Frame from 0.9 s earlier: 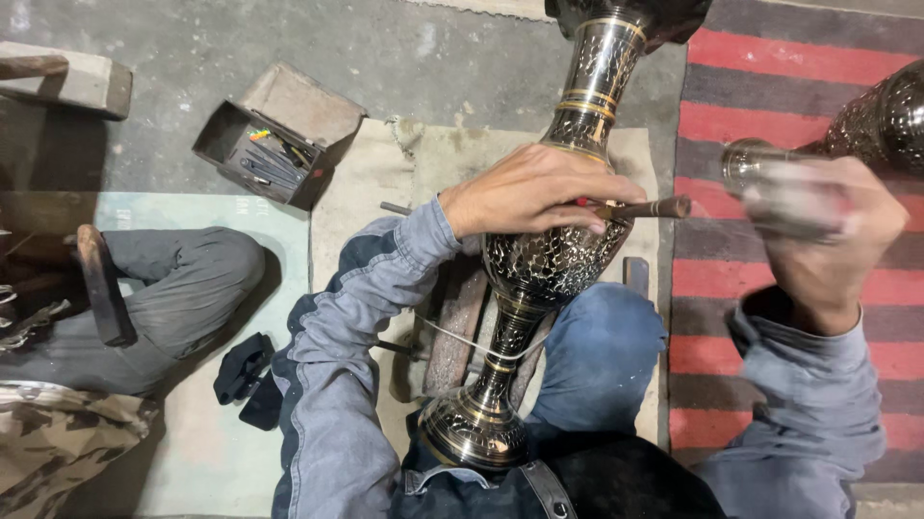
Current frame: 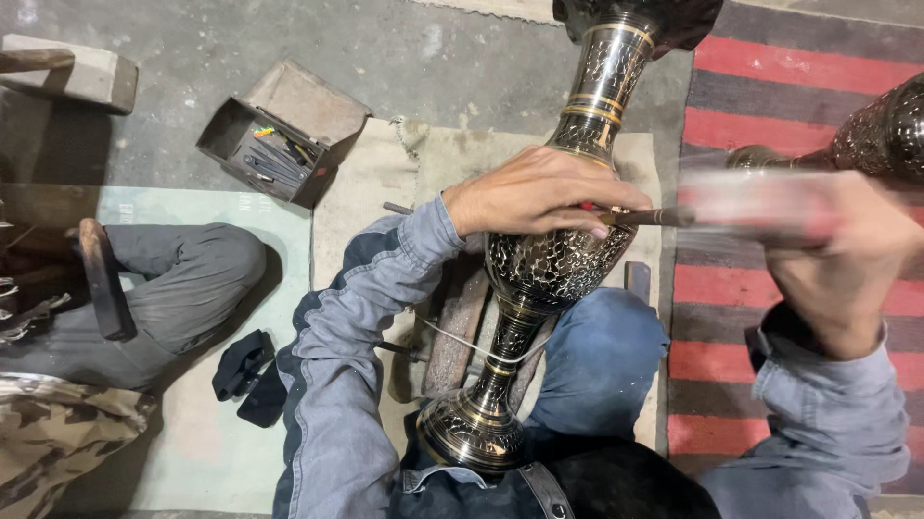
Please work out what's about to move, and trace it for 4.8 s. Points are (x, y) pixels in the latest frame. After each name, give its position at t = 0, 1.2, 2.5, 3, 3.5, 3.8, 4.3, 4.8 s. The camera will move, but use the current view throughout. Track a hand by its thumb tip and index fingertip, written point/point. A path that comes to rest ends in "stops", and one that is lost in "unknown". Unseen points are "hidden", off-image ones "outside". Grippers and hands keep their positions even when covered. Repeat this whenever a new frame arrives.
metal engraving chisel with red band: (641, 216) (627, 215) (556, 166) (622, 203) stops
red and dark striking stick: (762, 205) (845, 228) (642, 282) (746, 193) (786, 186) (850, 177) (756, 178) (837, 177)
left hand: (606, 238)/(647, 203) (595, 242)/(631, 202) (562, 203)/(569, 151) (598, 234)/(626, 185) stops
right hand: (768, 210)/(789, 204) (740, 201)/(763, 193) (634, 250)/(649, 252) (737, 192)/(779, 179) (749, 200)/(773, 186) (743, 185)/(781, 172) (721, 186)/(747, 168) (759, 186)/(778, 183)

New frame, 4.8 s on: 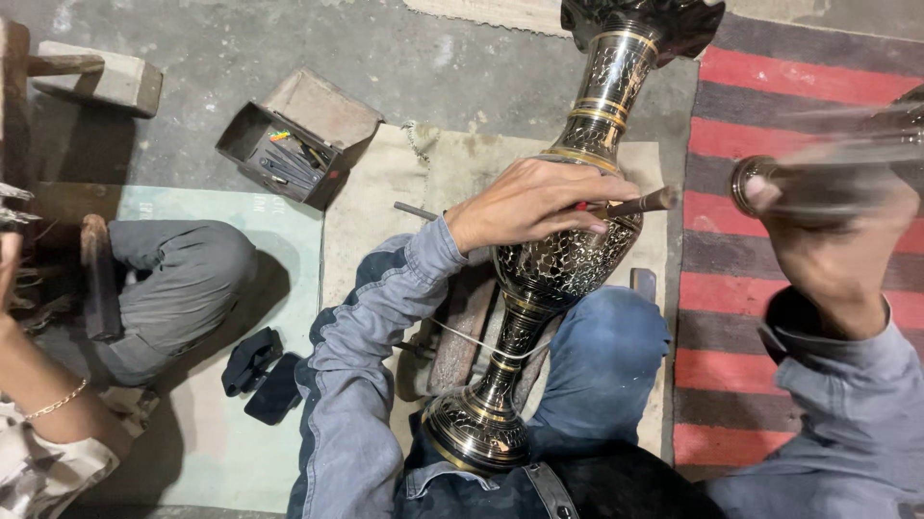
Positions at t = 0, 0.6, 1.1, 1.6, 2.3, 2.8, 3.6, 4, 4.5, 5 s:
metal engraving chisel with red band: (630, 206) (642, 216) (613, 193) (617, 204) (615, 207) (605, 209) (622, 208) (592, 211) (601, 209) (579, 220)
red and dark striking stick: (837, 176) (845, 205) (749, 165) (806, 155) (834, 164) (710, 175) (730, 190) (712, 154) (822, 149) (672, 177)
left hand: (602, 229)/(634, 188) (608, 237)/(644, 202) (598, 226)/(618, 174) (596, 235)/(617, 187) (596, 237)/(621, 189) (591, 239)/(617, 190) (598, 236)/(621, 190) (593, 235)/(604, 189) (592, 237)/(603, 191) (592, 244)/(603, 213)
right hand: (762, 186)/(780, 183) (744, 200)/(765, 194) (740, 172)/(772, 171) (736, 186)/(758, 172) (718, 168)/(748, 154) (746, 190)/(762, 180) (769, 181)/(782, 175) (726, 158)/(747, 145) (724, 174)/(752, 157) (712, 175)/(724, 157)

